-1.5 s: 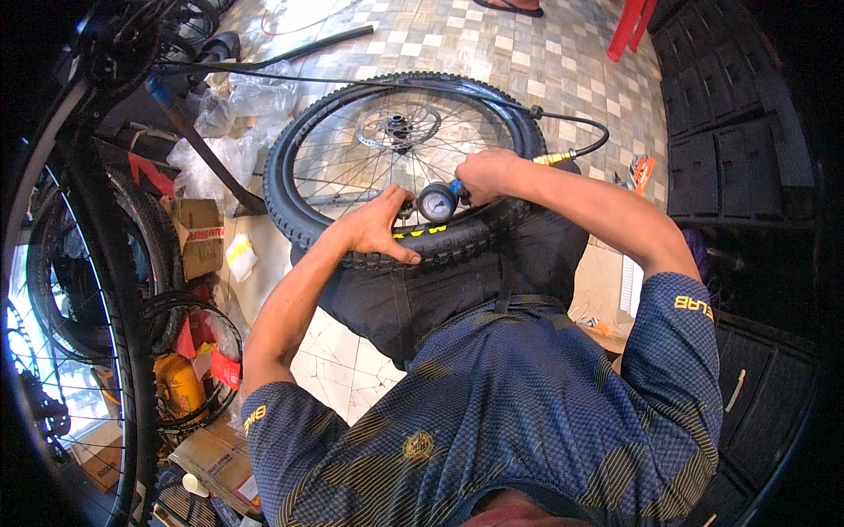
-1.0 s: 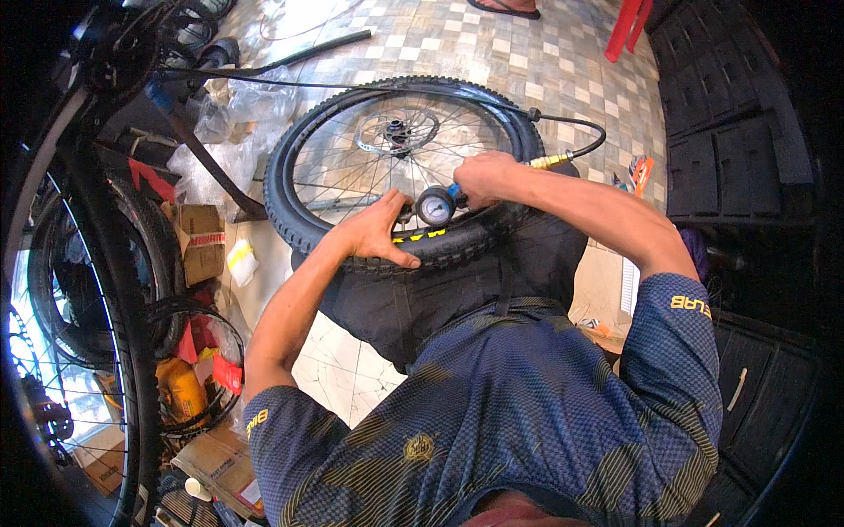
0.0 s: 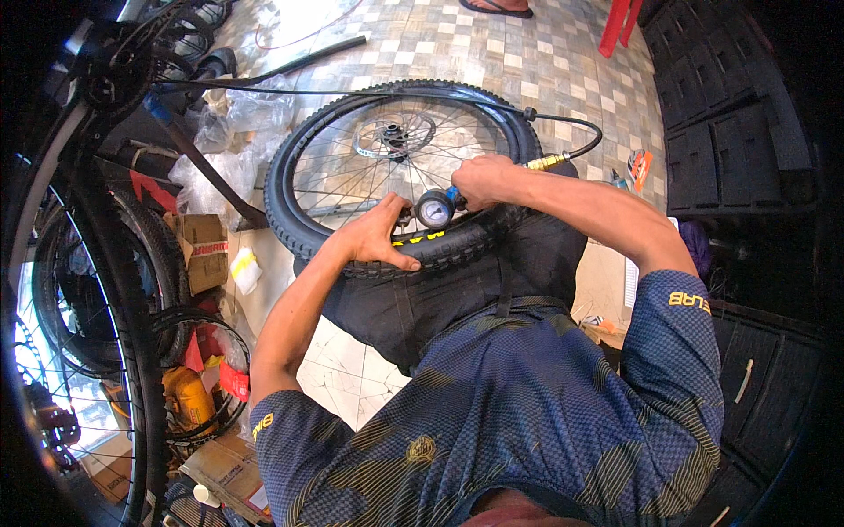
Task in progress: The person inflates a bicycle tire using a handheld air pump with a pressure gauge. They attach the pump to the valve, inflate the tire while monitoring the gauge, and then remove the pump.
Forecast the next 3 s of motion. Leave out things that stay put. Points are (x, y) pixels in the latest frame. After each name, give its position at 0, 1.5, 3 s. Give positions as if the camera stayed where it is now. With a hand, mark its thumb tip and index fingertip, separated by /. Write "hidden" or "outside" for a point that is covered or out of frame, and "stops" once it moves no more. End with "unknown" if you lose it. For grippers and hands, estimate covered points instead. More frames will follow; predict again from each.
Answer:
blue air inflator with pressure gauge and hose: (451, 202) (599, 165) (591, 199)
left hand: (413, 268)/(407, 205) (413, 281)/(407, 213) (304, 247)/(274, 258)
right hand: (476, 206)/(475, 192) (576, 174)/(584, 185) (573, 203)/(572, 213)

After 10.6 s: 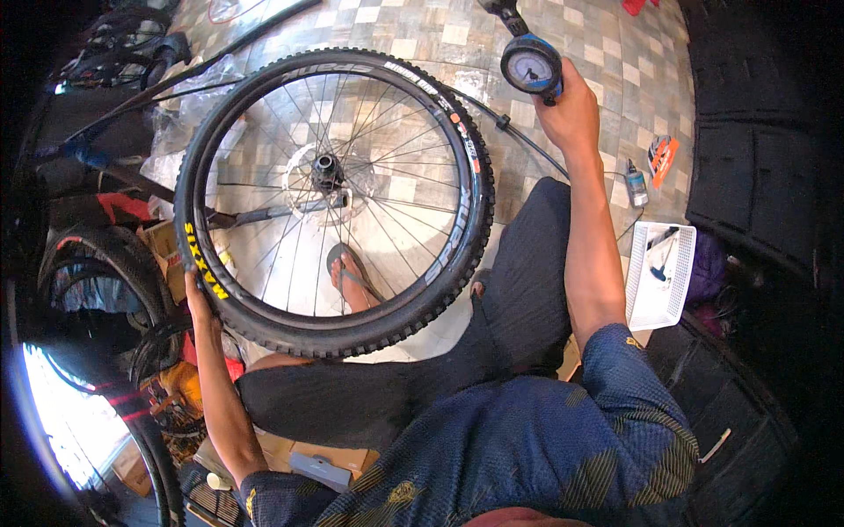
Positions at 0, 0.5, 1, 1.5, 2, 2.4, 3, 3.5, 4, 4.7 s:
blue air inflator with pressure gauge and hose: (538, 75) (551, 104) (525, 114) (506, 113) (521, 117) (521, 116) (513, 125) (483, 134) stops
left hand: (189, 265)/(205, 261) (209, 274)/(223, 271) (209, 279)/(221, 276) (210, 278)/(222, 274) (209, 277)/(221, 273) (210, 276)/(221, 272) (205, 283)/(218, 279) (200, 286)/(214, 282) (202, 289)/(215, 286) (208, 288)/(221, 284)
right hand: (533, 87)/(544, 60) (553, 123)/(561, 100) (542, 135)/(544, 110) (530, 134)/(530, 106) (539, 141)/(538, 113) (536, 141)/(539, 112) (534, 147)/(536, 127) (512, 150)/(518, 132) (516, 152)/(521, 135) (504, 147)/(519, 141)

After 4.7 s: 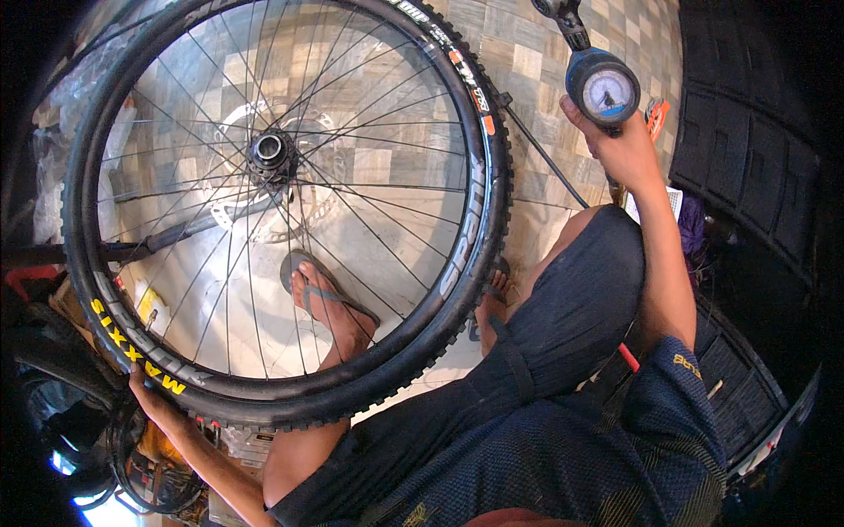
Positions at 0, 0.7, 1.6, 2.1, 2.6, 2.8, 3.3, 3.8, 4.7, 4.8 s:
blue air inflator with pressure gauge and hose: (605, 100) (550, 78) (550, 86) stops
left hand: (133, 365)/(146, 348) (132, 372)/(143, 354) (131, 374)/(141, 359) (131, 375)/(140, 359) (135, 380)/(134, 362) (135, 382)/(133, 364) (135, 374)/(143, 365) (142, 372)/(144, 362) stops
right hand: (565, 109)/(577, 102) (538, 66)/(555, 52) (421, 23)/outside (465, 88)/(494, 63) (482, 134)/(505, 104) (482, 129)/(504, 97) (447, 40)/(467, 3) (454, 57)/(483, 24) (456, 50)/(482, 20) (451, 43)/(477, 12)

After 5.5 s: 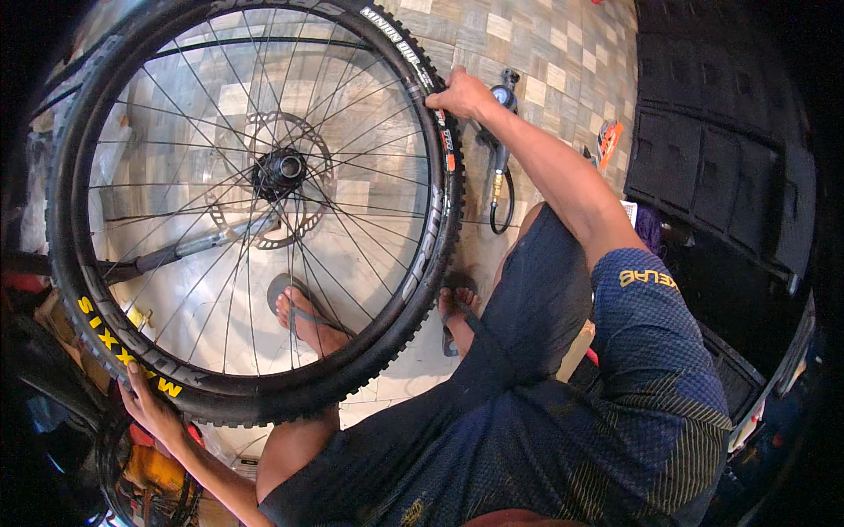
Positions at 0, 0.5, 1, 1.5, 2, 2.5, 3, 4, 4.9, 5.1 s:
bicycle wheel with black Maxxis tire: (268, 184) (269, 184) (268, 184) (272, 186) (271, 186) (269, 186) (269, 181) (260, 182) (250, 186) (253, 185)
right hand: (427, 103)/(459, 80) (437, 140)/(467, 119) (438, 127)/(464, 106) (430, 100)/(456, 72) (422, 77)/(445, 45) (412, 68)/(445, 34) (432, 117)/(459, 98) (521, 144)/(538, 119) (558, 161)/(561, 138) (562, 161)/(564, 136)

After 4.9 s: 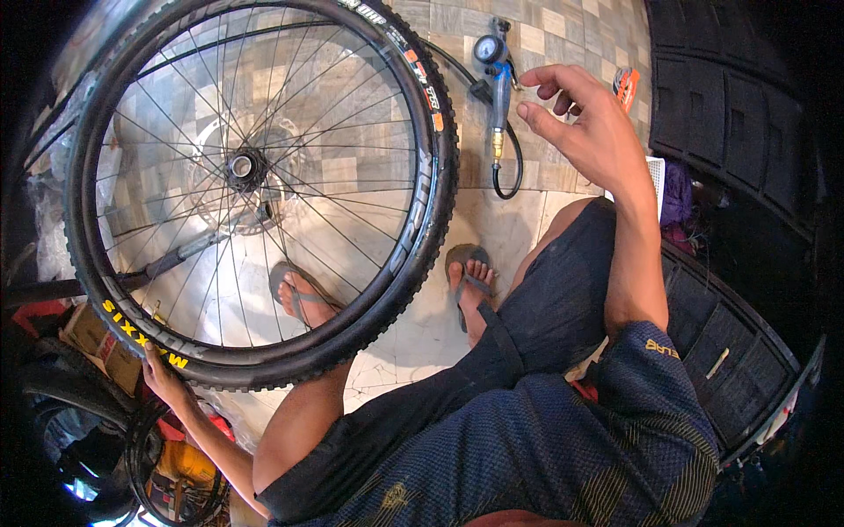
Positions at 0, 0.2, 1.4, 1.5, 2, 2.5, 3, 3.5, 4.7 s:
right hand: (525, 110)/(530, 83) (528, 109)/(532, 80) (403, 25)/(354, 11) (408, 31)/(361, 14) (433, 65)/(388, 40) (444, 77)/(402, 52) (456, 89)/(411, 65) (469, 114)/(424, 84) (469, 92)/(418, 71)

